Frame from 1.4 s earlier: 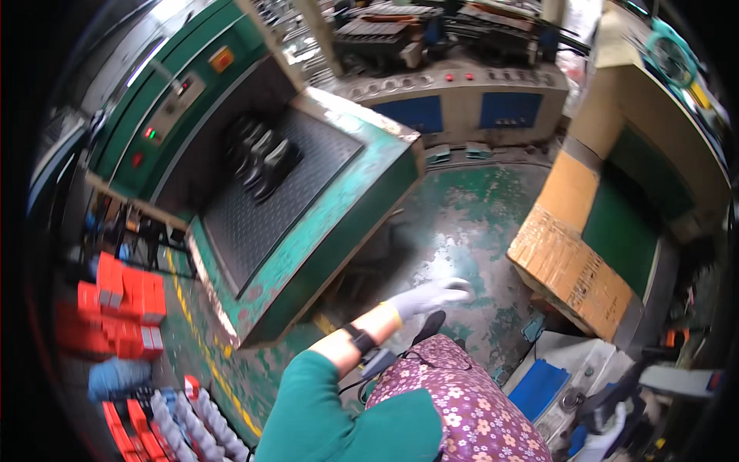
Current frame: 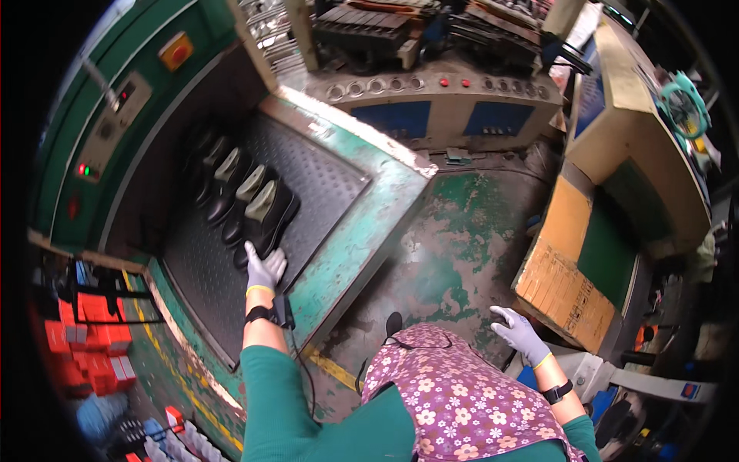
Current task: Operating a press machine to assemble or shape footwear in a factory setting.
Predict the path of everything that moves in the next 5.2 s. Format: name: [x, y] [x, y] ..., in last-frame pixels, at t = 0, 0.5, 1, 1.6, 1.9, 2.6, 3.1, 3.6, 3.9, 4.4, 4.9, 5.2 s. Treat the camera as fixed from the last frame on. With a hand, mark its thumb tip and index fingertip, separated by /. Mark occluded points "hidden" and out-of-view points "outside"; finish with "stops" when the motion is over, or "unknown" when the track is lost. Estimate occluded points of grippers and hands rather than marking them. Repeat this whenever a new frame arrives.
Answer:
green strip curtain: [639, 199] [639, 199] [639, 199] [643, 192] [641, 188] [646, 211] [655, 185] [639, 199] stops
left hand: [246, 243]/[276, 249] [470, 207]/[474, 222] [621, 258]/[617, 261] [640, 182]/[640, 181] [636, 191]/[636, 189] [639, 195]/[639, 201] [658, 179]/[655, 183] [620, 213]/[620, 214] [555, 221]/[559, 218] [402, 210]/[390, 189] [362, 268]/[344, 253] [333, 276]/[318, 262]
right hand: [494, 328]/[493, 311] [559, 337]/[560, 331] [576, 312]/[588, 320] [578, 310]/[585, 319] [578, 310]/[584, 321] [596, 290]/[601, 298] [657, 176]/[658, 175] [590, 294]/[597, 295] [575, 305]/[583, 311] [569, 313]/[583, 313] [520, 307]/[527, 300] [549, 240]/[535, 229]

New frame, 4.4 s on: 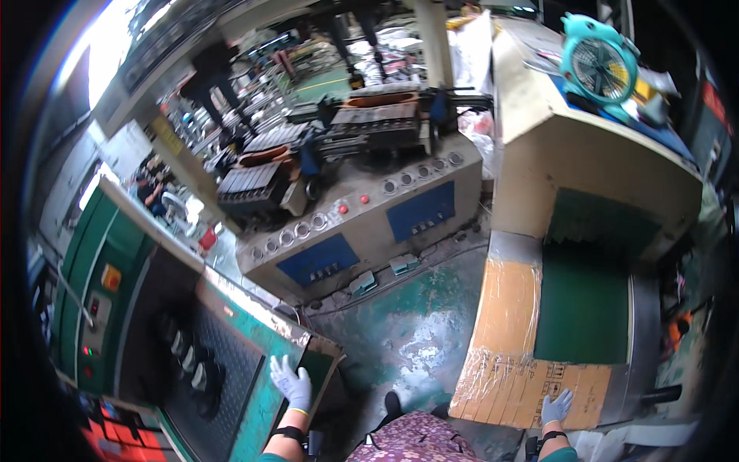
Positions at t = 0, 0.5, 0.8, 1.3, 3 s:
left hand: [303, 371]/[286, 357] [285, 421]/[268, 410] [268, 426]/[255, 416] [266, 421]/[255, 411] [308, 379]/[296, 357]
right hand: [550, 396]/[571, 387] [482, 413]/[493, 402] [300, 440]/[297, 427] unknown

